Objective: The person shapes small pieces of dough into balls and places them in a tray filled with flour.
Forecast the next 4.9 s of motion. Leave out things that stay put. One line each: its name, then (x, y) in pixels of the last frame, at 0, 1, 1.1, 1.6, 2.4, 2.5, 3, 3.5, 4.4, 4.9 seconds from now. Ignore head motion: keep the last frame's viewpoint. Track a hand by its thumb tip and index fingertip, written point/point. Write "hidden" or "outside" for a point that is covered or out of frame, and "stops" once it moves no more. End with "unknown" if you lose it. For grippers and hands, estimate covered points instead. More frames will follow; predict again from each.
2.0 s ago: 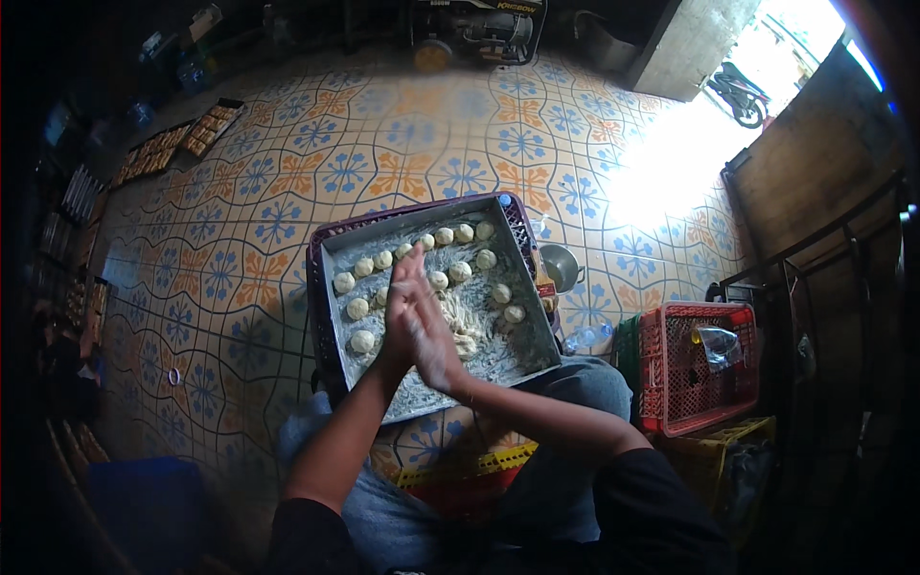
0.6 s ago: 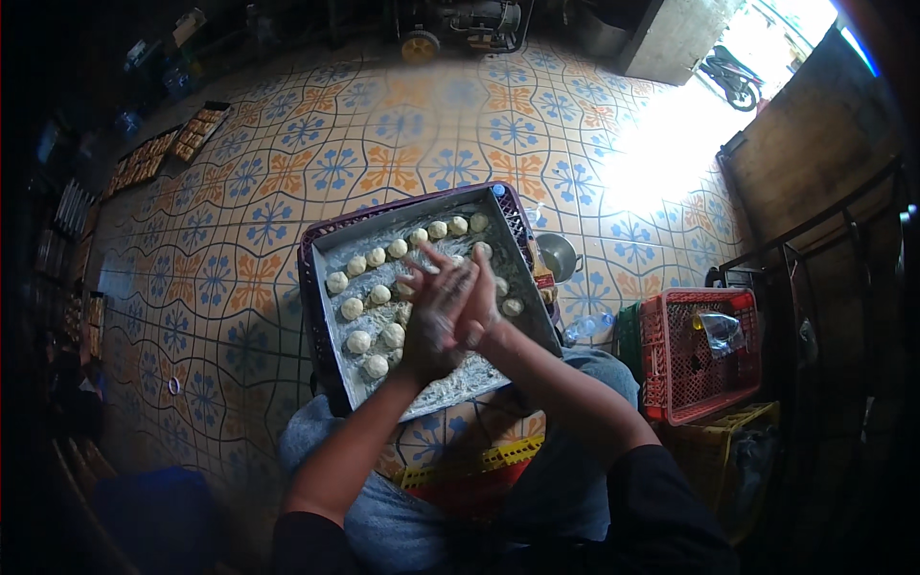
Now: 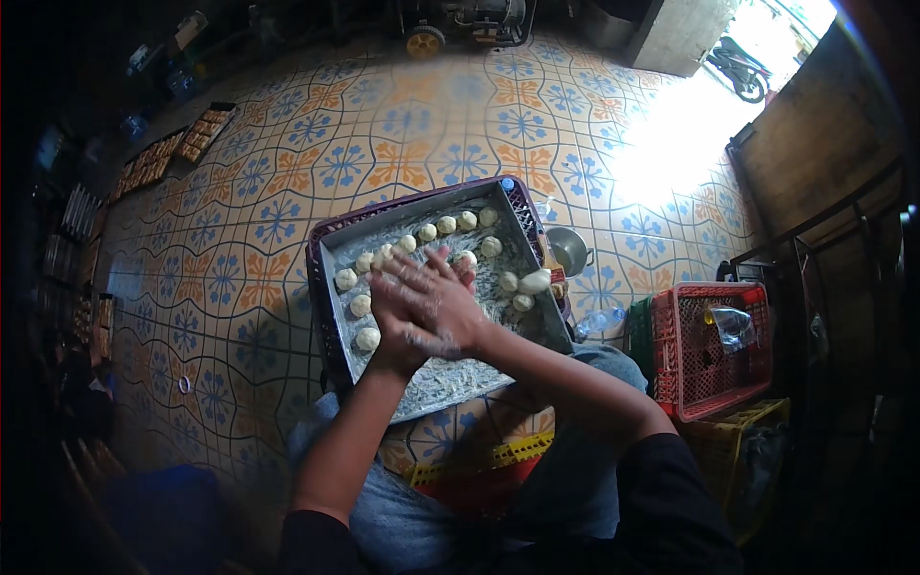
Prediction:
small dough ball: (535, 282) (559, 295) (572, 291) (426, 301) hidden hidden hidden hidden hidden (439, 284)
left hand: (371, 276)/(435, 245) (414, 275)/(435, 278) (420, 273)/(439, 275) (414, 268)/(436, 267) (363, 264)/(398, 239) (364, 263)/(413, 246) (413, 276)/(457, 271) (401, 271)/(450, 267) (483, 316)/(481, 265) (466, 306)/(453, 254)
right hand: (393, 338)/(373, 275) (557, 308)/(550, 293) (570, 297)/(567, 286) (436, 309)/(411, 236) (377, 315)/(378, 266) (388, 295)/(389, 253) (426, 266)/(419, 252) (416, 280)/(412, 252) (462, 271)/(412, 272) (451, 261)/(397, 273)

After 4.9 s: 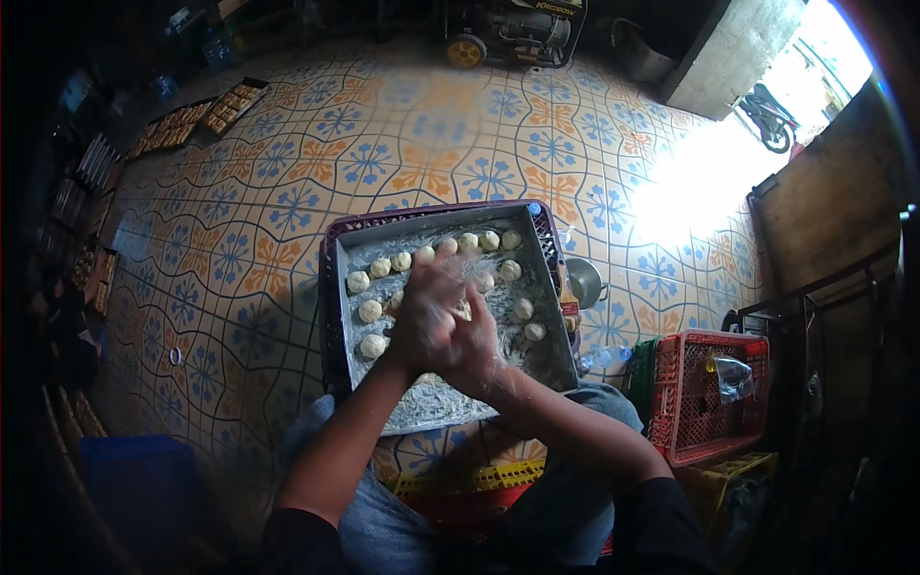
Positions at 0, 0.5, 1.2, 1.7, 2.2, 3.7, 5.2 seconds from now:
small dough ball: (460, 309) hidden hidden (375, 287) (444, 348) (448, 326) (403, 294)
ragged lump of dough: (472, 349) (472, 349) (472, 349) (472, 349) (472, 349) (472, 349) (451, 352)
left hand: (482, 334)/(476, 278) (510, 352)/(481, 276) (475, 336)/(464, 274) (380, 256)/(387, 274) (433, 326)/(447, 336) (425, 302)/(451, 312) (389, 274)/(400, 271)
right hand: (472, 284)/(414, 287) (495, 255)/(441, 255) (431, 319)/(401, 306) (511, 317)/(505, 292) (581, 308)/(572, 301) (591, 256)/(587, 261) (441, 355)/(432, 319)

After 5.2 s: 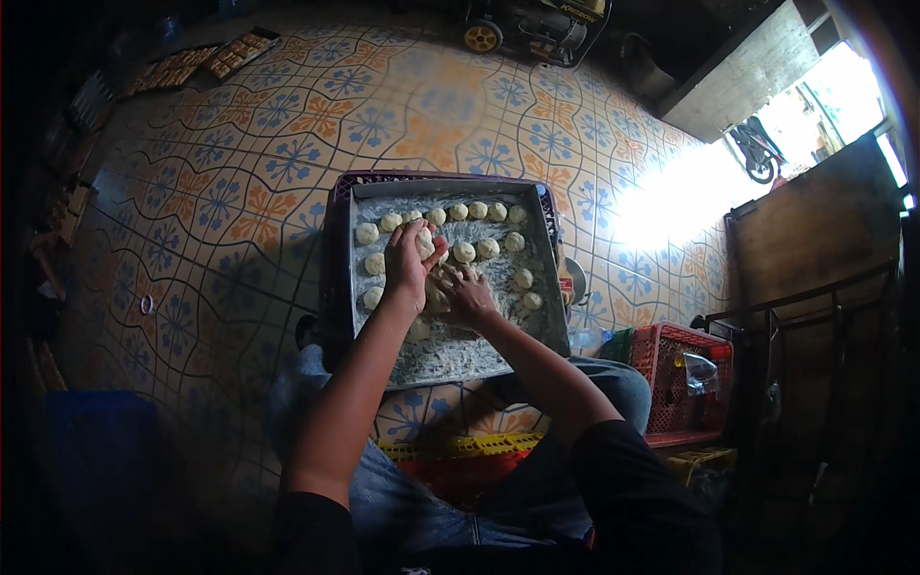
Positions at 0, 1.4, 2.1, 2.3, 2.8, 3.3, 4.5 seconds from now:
small dough ball: (424, 243) (397, 240) hidden hidden hidden hidden hidden
left hand: (415, 221)/(423, 221) (392, 219)/(397, 224) (352, 297)/(344, 297) (355, 293)/(348, 293) (355, 292)/(350, 291) (361, 289)/(354, 284) (359, 290)/(352, 282)
right hand: (440, 315)/(435, 279) (458, 320)/(468, 284) (453, 323)/(450, 287) (443, 326)/(439, 280) (452, 333)/(445, 310) (437, 318)/(446, 279) (458, 322)/(454, 308)

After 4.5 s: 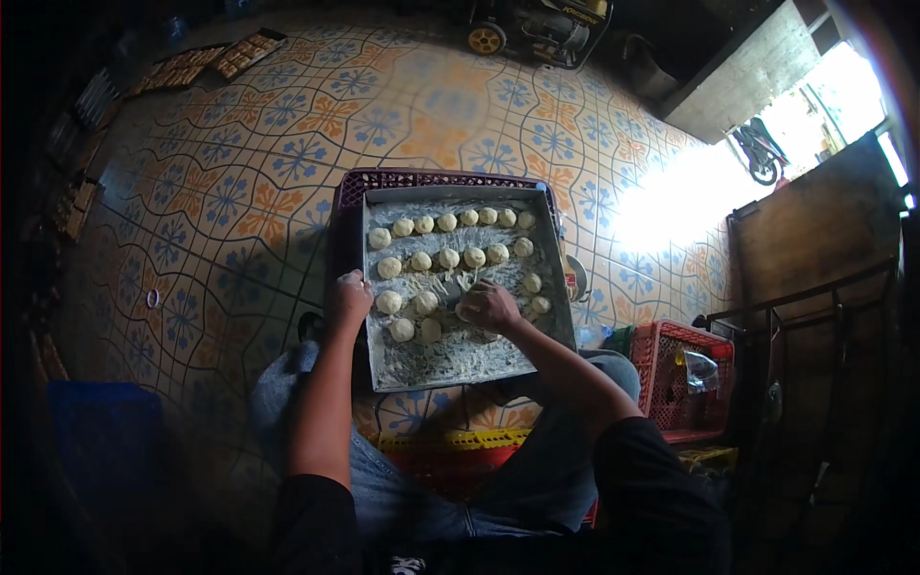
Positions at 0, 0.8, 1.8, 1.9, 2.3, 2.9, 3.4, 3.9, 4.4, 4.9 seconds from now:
ragged lump of dough: (473, 309) (478, 307) (467, 312) (476, 313) (470, 315) (476, 309) (476, 309) (488, 318) (479, 323) (491, 318)
right hand: (465, 316)/(461, 303) (440, 313)/(445, 275) (458, 315)/(461, 298) (459, 318)/(462, 303) (463, 327)/(458, 298) (467, 325)/(472, 296) (491, 326)/(494, 284) (473, 332)/(484, 316) (466, 325)/(485, 307) (473, 314)/(489, 291)

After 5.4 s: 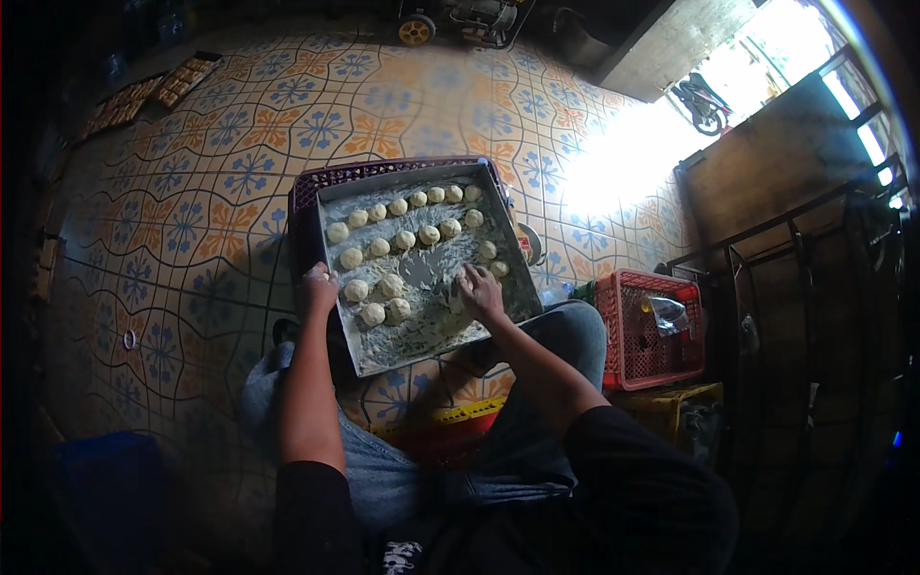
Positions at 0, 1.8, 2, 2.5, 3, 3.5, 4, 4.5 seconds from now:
small dough ball: hidden hidden hidden (376, 252) (458, 282) hidden hidden hidden
ragged lump of dough: (464, 298) (450, 336) (431, 337) (472, 315) stops
left hand: (331, 273)/(323, 275) (324, 264)/(316, 259) (315, 253)/(308, 249) (403, 252)/(391, 241) (459, 263)/(466, 250) (487, 261)/(480, 221) (469, 258)/(475, 230) (486, 254)/(481, 210)
right hand: (452, 284)/(456, 276) (424, 336)/(413, 287) (429, 316)/(412, 276) (434, 284)/(435, 263) (471, 215)/(417, 224) (479, 216)/(432, 210) (442, 253)/(397, 256) (445, 275)/(435, 216)

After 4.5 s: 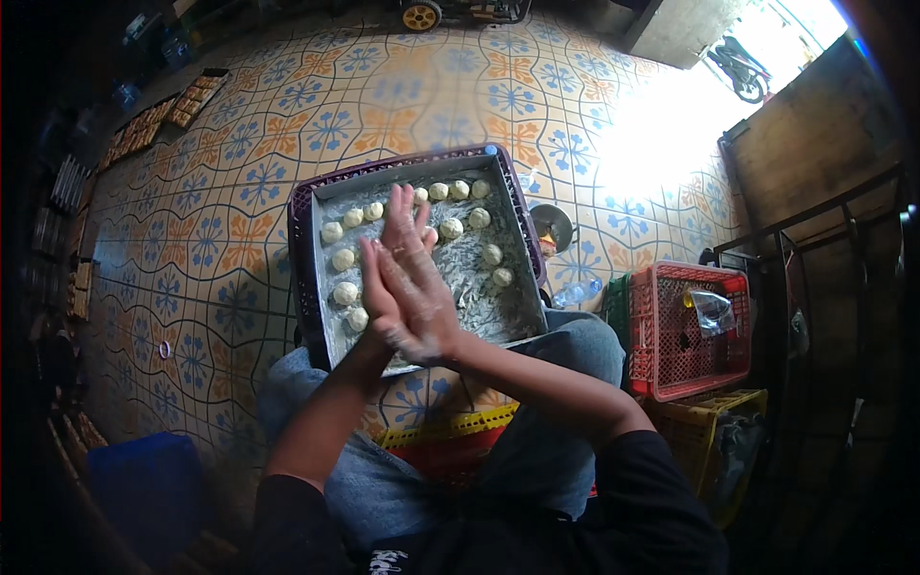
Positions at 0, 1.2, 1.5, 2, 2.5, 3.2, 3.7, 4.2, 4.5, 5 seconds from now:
small dough ball: hidden (393, 277) (401, 258) (414, 227) (427, 198) (422, 277) (420, 272) (404, 281) stops
ragged lump of dough: (399, 350) (399, 350) (399, 350) (399, 350) (399, 350) (399, 350) (399, 350) (399, 350) (392, 355) (358, 351)
left hand: (444, 279)/(446, 220) (349, 229)/(419, 214) (425, 261)/(440, 222) (436, 262)/(416, 213) (335, 200)/(330, 186) (311, 187)/(310, 179) (315, 185)/(310, 179) (312, 188)/(310, 183) (311, 188)/(309, 183) (335, 199)/(333, 192)
right hand: (391, 309)/(382, 237) (377, 336)/(356, 280) (452, 223)/(410, 227) (415, 263)/(382, 269) (418, 204)/(418, 186) (420, 285)/(418, 264) (410, 284)/(409, 253) (416, 288)/(416, 256) (417, 349)/(414, 318) (402, 324)/(401, 309)

